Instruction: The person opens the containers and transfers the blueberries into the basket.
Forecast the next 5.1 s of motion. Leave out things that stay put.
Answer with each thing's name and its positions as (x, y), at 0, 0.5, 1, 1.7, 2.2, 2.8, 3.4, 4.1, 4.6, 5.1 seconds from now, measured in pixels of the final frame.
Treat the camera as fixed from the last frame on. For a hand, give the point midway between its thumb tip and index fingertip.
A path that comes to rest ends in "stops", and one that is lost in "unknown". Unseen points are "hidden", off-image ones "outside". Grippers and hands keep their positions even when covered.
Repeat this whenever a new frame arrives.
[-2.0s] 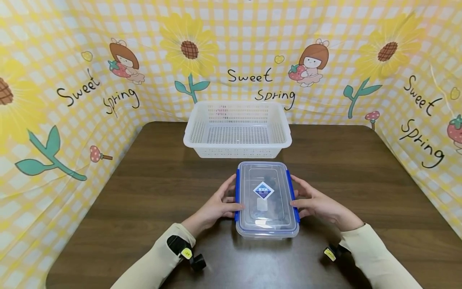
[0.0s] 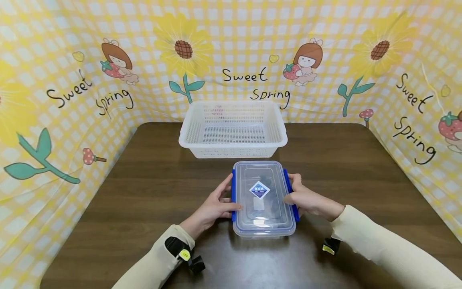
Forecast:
left hand: (230, 188) (230, 188) (229, 188) (227, 188) (227, 188) (227, 188) (229, 186) (224, 188) (221, 193) (220, 193)

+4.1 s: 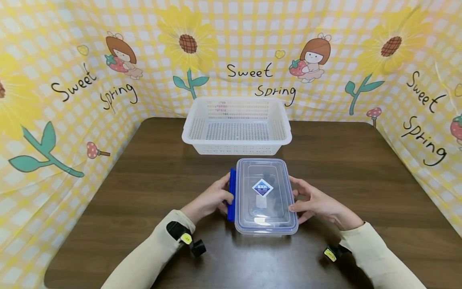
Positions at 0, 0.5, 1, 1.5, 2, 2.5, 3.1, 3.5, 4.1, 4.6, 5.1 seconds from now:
clear plastic lid with blue label: (265, 195) (265, 195) (264, 195) (265, 195) (265, 195) (262, 191) (222, 184) (192, 193) (178, 199) (176, 204) (173, 200)
left hand: (227, 185) (223, 190) (222, 191) (227, 194) (229, 195) (226, 190) (186, 183) (153, 189) (142, 196) (143, 201) (143, 186)
right hand: (279, 191) (280, 192) (283, 194) (284, 199) (284, 199) (281, 194) (246, 187) (214, 192) (184, 197) (187, 191) (194, 181)

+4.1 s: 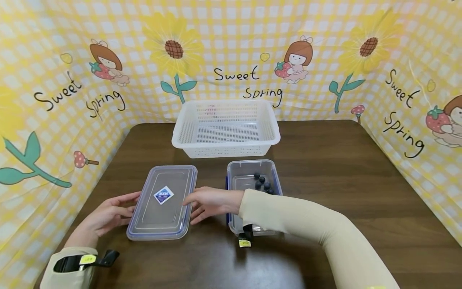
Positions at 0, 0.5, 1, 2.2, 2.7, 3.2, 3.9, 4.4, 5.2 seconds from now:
blueberry: (274, 225) (274, 225) (274, 225) (274, 225) (274, 225) (274, 225) (274, 225) (273, 220) (272, 213)
left hand: (132, 203) (133, 208) (133, 193) (206, 180) (230, 187) (252, 198) (263, 221) (268, 227) (264, 209)
right hand: (175, 201) (178, 196) (185, 185) (281, 161) (275, 181) (271, 186) (271, 188) stops

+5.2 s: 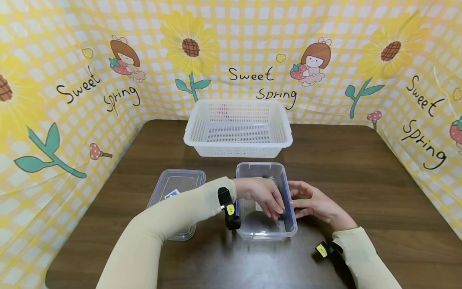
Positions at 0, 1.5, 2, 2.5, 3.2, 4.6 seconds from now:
blueberry: (282, 216) (219, 117) (229, 138) stops
left hand: (273, 212) (211, 117) (210, 119) (211, 119) (241, 122) (272, 204)

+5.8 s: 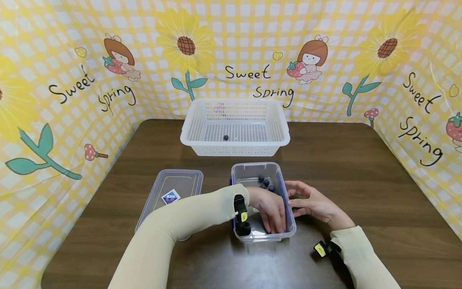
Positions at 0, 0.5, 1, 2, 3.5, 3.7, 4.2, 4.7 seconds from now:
blueberry: (280, 228) (281, 229) (271, 210) (247, 140) (226, 127) stops
left hand: (274, 230) (271, 227) (262, 208) (238, 141) (202, 114) (209, 113) (247, 140) (257, 179)

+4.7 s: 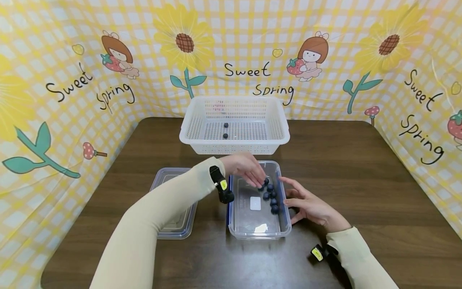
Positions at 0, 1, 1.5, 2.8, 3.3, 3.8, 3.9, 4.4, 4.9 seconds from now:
blueberry: (266, 196) (268, 198) (268, 191) (214, 110) (205, 111) hidden hidden hidden hidden
left hand: (256, 177) (261, 197) (260, 190) (206, 111) (198, 111) (201, 113) (204, 113) (224, 117) (246, 149)

